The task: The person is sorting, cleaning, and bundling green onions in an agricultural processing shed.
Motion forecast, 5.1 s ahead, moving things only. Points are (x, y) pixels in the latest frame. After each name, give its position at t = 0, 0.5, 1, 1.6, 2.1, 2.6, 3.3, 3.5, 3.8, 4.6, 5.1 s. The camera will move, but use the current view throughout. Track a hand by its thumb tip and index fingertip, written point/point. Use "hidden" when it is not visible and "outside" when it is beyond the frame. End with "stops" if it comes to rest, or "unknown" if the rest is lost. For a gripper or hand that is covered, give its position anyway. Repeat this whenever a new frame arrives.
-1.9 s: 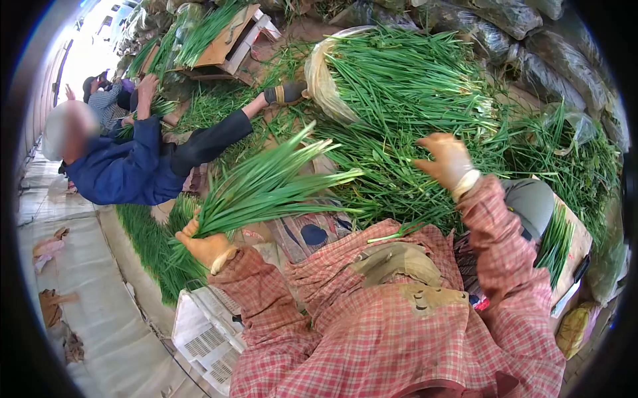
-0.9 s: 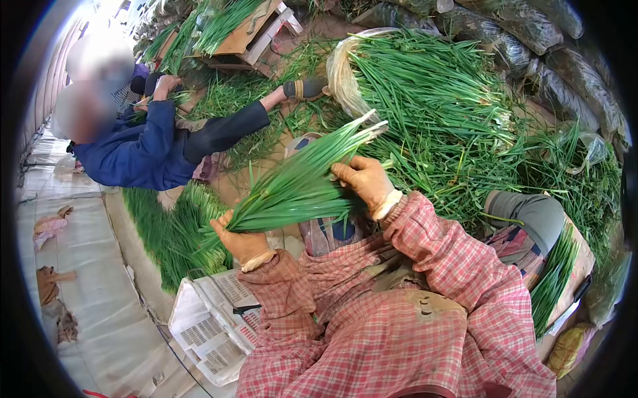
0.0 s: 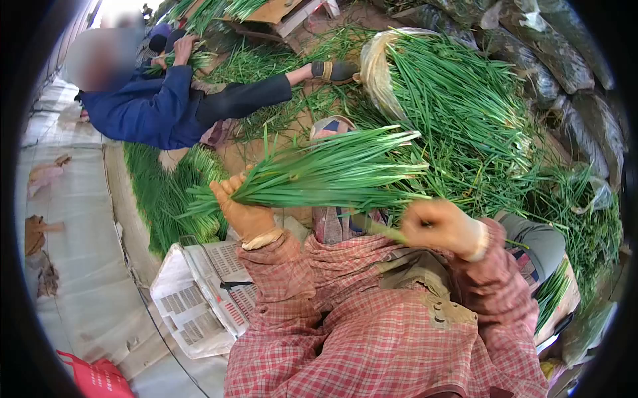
large bunch of green onions: (311, 177) (286, 181) (303, 180) (291, 178) (334, 168) (330, 74) (472, 158) (404, 163) (367, 194) (330, 213) (330, 207)
left hand: (210, 183)/(230, 197) (205, 181)/(231, 196) (204, 182)/(229, 192) (202, 176)/(228, 183) (204, 132)/(231, 160) (125, 47)/(169, 82) (388, 212)/(387, 162) (399, 239)/(401, 203) (364, 252)/(370, 234) (321, 260)/(322, 253) (330, 259)/(332, 248)
right hand: (407, 239)/(407, 233) (321, 170)/(317, 159) (502, 185)/(505, 171) (340, 175)/(345, 169) (486, 185)/(486, 184) (484, 194)/(496, 174) (458, 171)/(448, 152) (385, 214)/(385, 180) (458, 152)/(447, 134) (393, 201)/(396, 193) (420, 210)/(427, 187)

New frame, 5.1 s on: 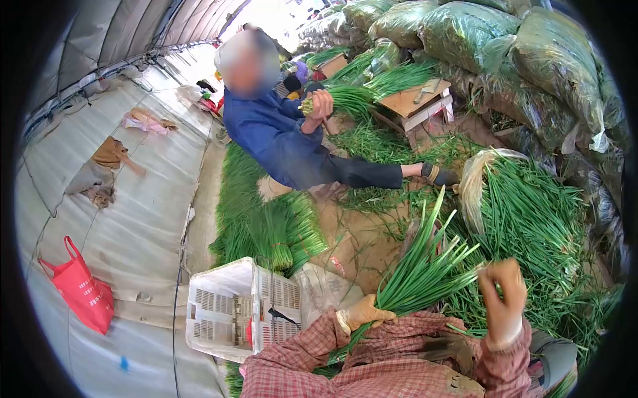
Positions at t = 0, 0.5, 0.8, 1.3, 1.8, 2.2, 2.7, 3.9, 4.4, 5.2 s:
large bunch of green onions: (411, 281) (413, 296) (415, 293) (415, 290) (404, 294) (411, 286) (411, 285) (411, 286) (415, 289) (423, 289)
left hand: (395, 317)/(399, 311) (393, 317)/(396, 313) (396, 317)/(398, 313) (393, 312)/(399, 310) (379, 310)/(390, 309) (388, 305)/(398, 309) (395, 315)/(400, 308) (398, 315)/(399, 312) (403, 318)/(402, 312) (405, 320)/(407, 313)
right hand: (474, 287)/(482, 274) (474, 285)/(476, 282) (508, 269)/(505, 268) (444, 365)/(431, 361) (464, 293)/(469, 270) (426, 352)/(426, 349) (451, 270)/(462, 258) (519, 309)/(509, 311) (458, 290)/(463, 288) (477, 277)/(474, 273)

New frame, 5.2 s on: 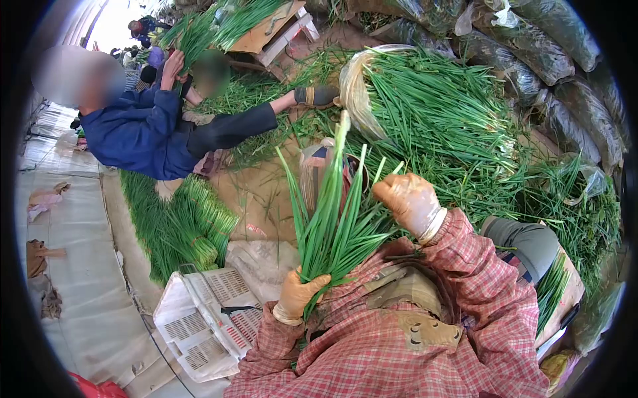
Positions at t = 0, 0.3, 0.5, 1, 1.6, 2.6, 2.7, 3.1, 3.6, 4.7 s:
large bunch of green onions: (331, 234) (341, 230) (348, 228) (364, 237) (334, 184) (503, 215) (477, 233) (471, 222) (470, 222) (469, 107)
left hand: (328, 278)/(327, 268) (332, 279)/(330, 266) (334, 280)/(332, 268) (339, 280)/(335, 262) (310, 241)/(309, 219) (461, 187)/(472, 147) (471, 186)/(484, 154) (476, 181)/(491, 180) (475, 188)/(494, 186) (433, 59)/(432, 62)
right hand: (390, 197)/(383, 194) (470, 175)/(466, 167) (403, 165)/(393, 150) (417, 176)/(415, 176) (415, 279)/(410, 240) (494, 271)/(475, 246) (463, 284)/(442, 260) (539, 174)/(517, 146) (453, 117)/(443, 153) (478, 208)/(443, 198)

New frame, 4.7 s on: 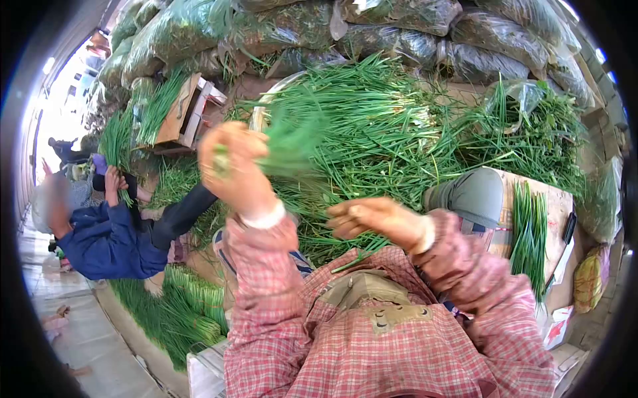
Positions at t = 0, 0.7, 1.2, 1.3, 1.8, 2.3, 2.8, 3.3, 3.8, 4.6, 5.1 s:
large bunch of green onions: (284, 139) (362, 165) (339, 173) (337, 172) (336, 173) (332, 179) (325, 180) (316, 184) (305, 196) (299, 188) (308, 187)
left hand: (229, 129)/(236, 128) (367, 262)/(359, 238) (332, 256)/(347, 277) (334, 253)/(347, 275) (336, 255)/(354, 250) (332, 256)/(343, 274) (331, 253)/(341, 250) (332, 249)/(338, 250) (326, 250)/(338, 254) (330, 264)/(343, 257) (308, 244)/(327, 258)
right hand: (353, 209)/(332, 211) (339, 222)/(336, 205) (355, 205)/(348, 177) (356, 205)/(349, 178) (430, 128)/(430, 108) (348, 170)/(348, 162) (441, 134)/(446, 132) (345, 208)/(344, 182) (341, 207)/(340, 200) (323, 219)/(319, 189) (340, 232)/(342, 228)

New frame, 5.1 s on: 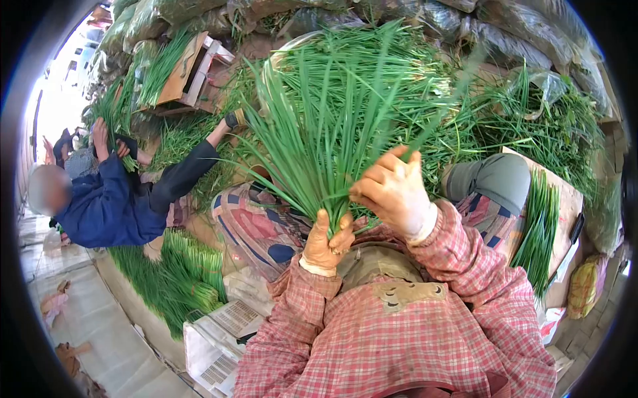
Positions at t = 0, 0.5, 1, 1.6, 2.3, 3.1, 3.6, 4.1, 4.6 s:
large bunch of green onions: (324, 144) (309, 142) (302, 145) (329, 111) (335, 121) (310, 144) (294, 142) (547, 232) (547, 237)
left hand: (320, 209)/(339, 226) (329, 209)/(337, 215) (318, 215)/(331, 219) (342, 220)/(353, 206) (344, 230)/(350, 216) (315, 201)/(343, 221) (309, 198)/(325, 200) (494, 294)/(503, 271) (408, 225)/(415, 197)
right hand: (358, 197)/(361, 192) (415, 179)/(403, 150) (437, 143)/(430, 146) (464, 296)/(488, 277) (478, 179)/(492, 135) (409, 187)/(396, 183) (455, 197)/(457, 175) (495, 272)/(488, 263) (546, 225)/(563, 210)

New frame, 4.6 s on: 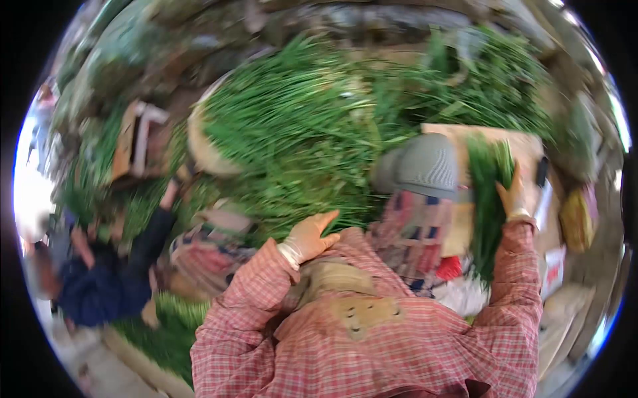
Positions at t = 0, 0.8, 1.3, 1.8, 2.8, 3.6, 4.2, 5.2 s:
large bunch of green onions: (490, 204) hidden hidden hidden (471, 208) stops
small bunch of green onions: hidden (262, 223) (262, 223) (261, 220) (200, 245) (200, 287) (197, 297) (224, 272)
left hand: (335, 238)/(335, 210) (322, 241)/(311, 219) (324, 241)/(319, 222) (327, 235)/(322, 224) (157, 254)/(188, 255) (133, 310)/(159, 314) (154, 335)/(168, 336) (194, 321)/(202, 326)
right hand: (500, 184)/(514, 162) (342, 230)/(327, 210) (250, 214)/(257, 184) (256, 215)/(253, 205) (285, 245)/(256, 216) (263, 265)/(261, 255) (306, 207)/(292, 193) (218, 236)/(212, 219)

